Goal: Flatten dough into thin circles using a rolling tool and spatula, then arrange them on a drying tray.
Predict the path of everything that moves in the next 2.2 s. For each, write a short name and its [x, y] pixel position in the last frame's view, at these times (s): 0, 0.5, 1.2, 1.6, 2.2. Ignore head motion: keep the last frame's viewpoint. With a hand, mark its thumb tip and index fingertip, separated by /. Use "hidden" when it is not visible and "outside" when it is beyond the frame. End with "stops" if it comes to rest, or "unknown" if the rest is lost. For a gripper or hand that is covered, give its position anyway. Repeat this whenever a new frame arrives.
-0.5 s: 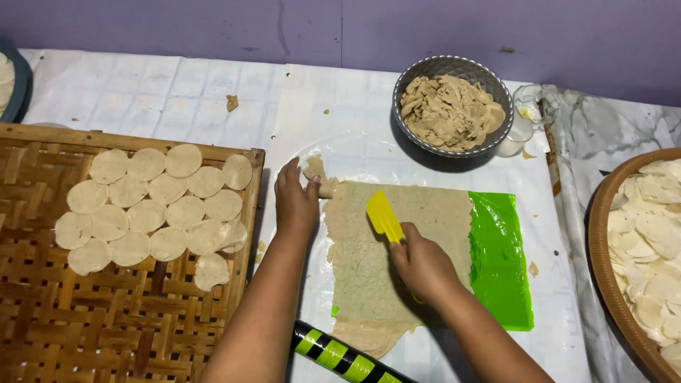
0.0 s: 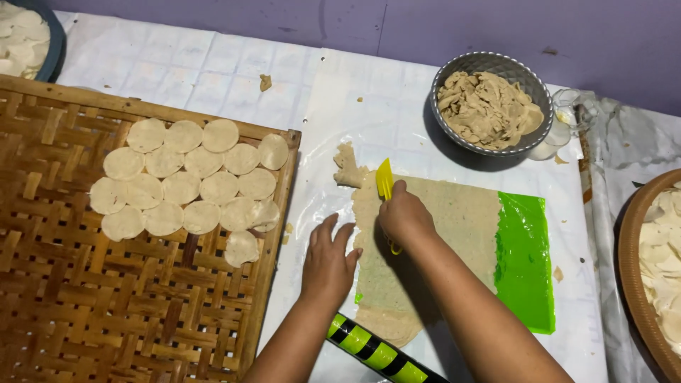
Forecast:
yellow spatula: [387, 195] [382, 235] [386, 298] [451, 309] [476, 322]
beige dough trimmings: [350, 170] [350, 170] [350, 156] [360, 182] [358, 237]
left hand: [359, 253]/[352, 227] [347, 268]/[350, 250] [351, 189]/[380, 156] [369, 188]/[375, 180] [354, 239]/[369, 212]
right hand: [389, 203]/[398, 196] [382, 247]/[392, 242] [398, 319]/[396, 318] [457, 337]/[449, 330] [478, 349]/[469, 342]

